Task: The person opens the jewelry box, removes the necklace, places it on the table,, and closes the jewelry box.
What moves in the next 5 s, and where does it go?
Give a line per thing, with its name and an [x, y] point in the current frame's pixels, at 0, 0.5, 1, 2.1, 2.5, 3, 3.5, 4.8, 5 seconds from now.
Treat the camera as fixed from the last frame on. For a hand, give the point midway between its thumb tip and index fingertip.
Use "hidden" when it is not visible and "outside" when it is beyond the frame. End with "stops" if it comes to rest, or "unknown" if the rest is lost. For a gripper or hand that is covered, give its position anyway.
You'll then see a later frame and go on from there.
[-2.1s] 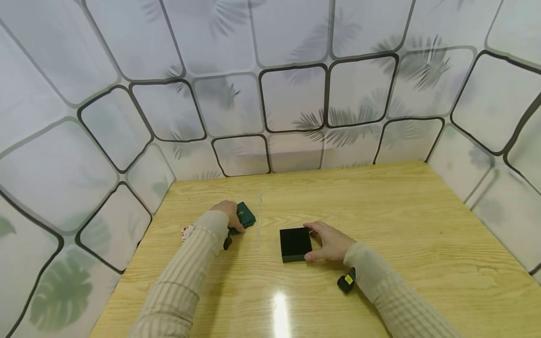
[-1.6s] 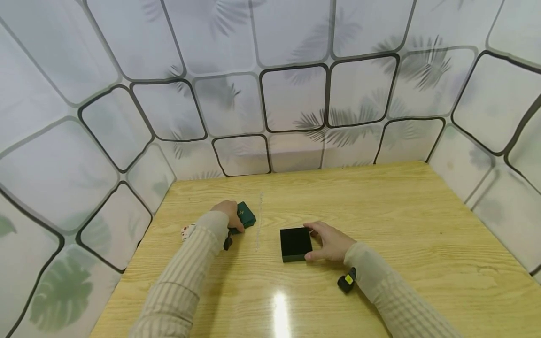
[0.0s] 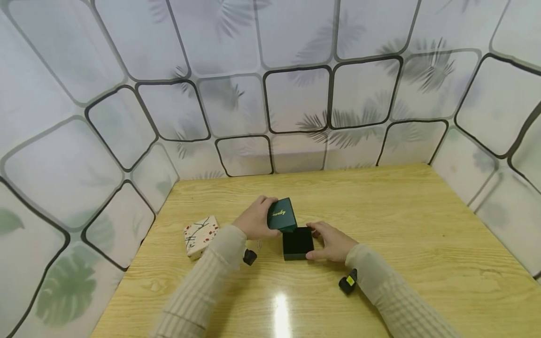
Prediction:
green jewelry box lid with gold lettering: [281, 214] [290, 222] [296, 230] [300, 238] stops
green jewelry box base with black lining: [298, 244] [298, 244] [298, 244] [301, 256] stops
left hand: [280, 215] [290, 222] [296, 229] [300, 237] [301, 239] [301, 240] [301, 240] [300, 241] [296, 242]

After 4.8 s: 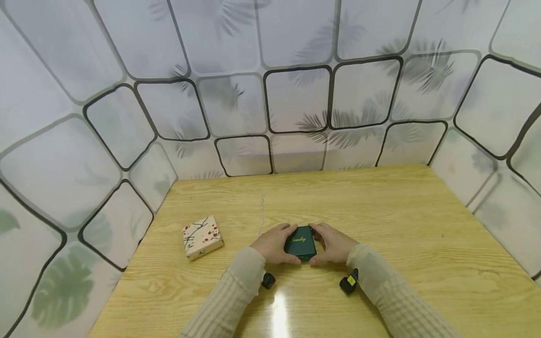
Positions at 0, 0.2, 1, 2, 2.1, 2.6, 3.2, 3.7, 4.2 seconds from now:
green jewelry box lid with gold lettering: [300, 241] [298, 241] [296, 242] [291, 234] [289, 232] [287, 222] [282, 216] [281, 211] [279, 207]
green jewelry box base with black lining: [304, 257] [301, 257] [298, 258] [290, 250] [289, 247] [287, 236] [282, 229] [280, 225] [279, 221]
left hand: [299, 242] [296, 242] [287, 246] [280, 237] [280, 235] [278, 225] [274, 219] unknown
right hand: [308, 241] [307, 239] [305, 240] [296, 234] [295, 232] [292, 223] [288, 217] [285, 212] [284, 208]

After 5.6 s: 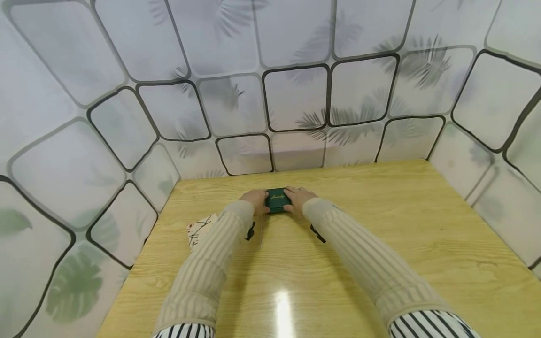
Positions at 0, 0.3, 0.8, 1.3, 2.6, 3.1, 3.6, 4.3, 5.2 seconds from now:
cream floral jewelry box lid: [201, 231] [201, 231] [201, 231] [201, 231] [217, 234] [221, 234] [231, 241] [235, 244] [238, 244]
left hand: [270, 201] [270, 201] [266, 202] [238, 203] [214, 231] [216, 233] [223, 241] [229, 245] [235, 244]
right hand: [283, 198] [283, 198] [282, 198] [278, 199] [244, 221] [234, 235] [230, 243] [231, 242] [236, 242]

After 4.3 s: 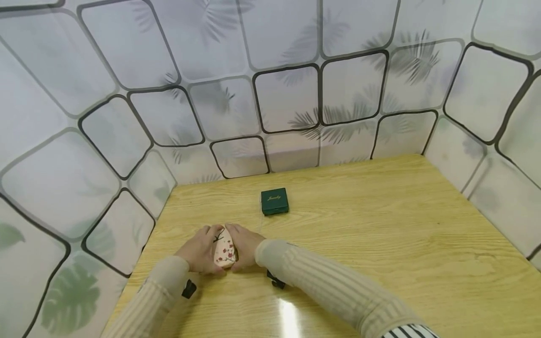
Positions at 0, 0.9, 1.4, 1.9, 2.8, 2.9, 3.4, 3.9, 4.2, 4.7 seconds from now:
cream floral jewelry box lid: [222, 248] [225, 248] [229, 251] [244, 251] [270, 242] [273, 241] [283, 240] stops
left hand: [226, 249] [232, 247] [240, 248] [258, 246] [281, 242] [284, 241] [290, 238] [295, 242] stops
right hand: [227, 246] [233, 245] [242, 247] [261, 244] [300, 237] [302, 236] [311, 237] [304, 242] [299, 245] [298, 245]

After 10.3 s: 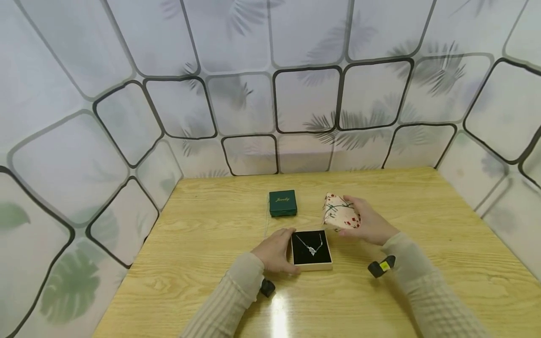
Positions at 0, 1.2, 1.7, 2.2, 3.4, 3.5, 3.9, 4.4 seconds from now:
cream floral jewelry box lid: [341, 212] [367, 202] [367, 204] [367, 206] [371, 206] stops
right hand: [340, 213] [368, 201] [369, 202] [368, 204] [351, 197] [346, 198] [327, 204] [312, 218]

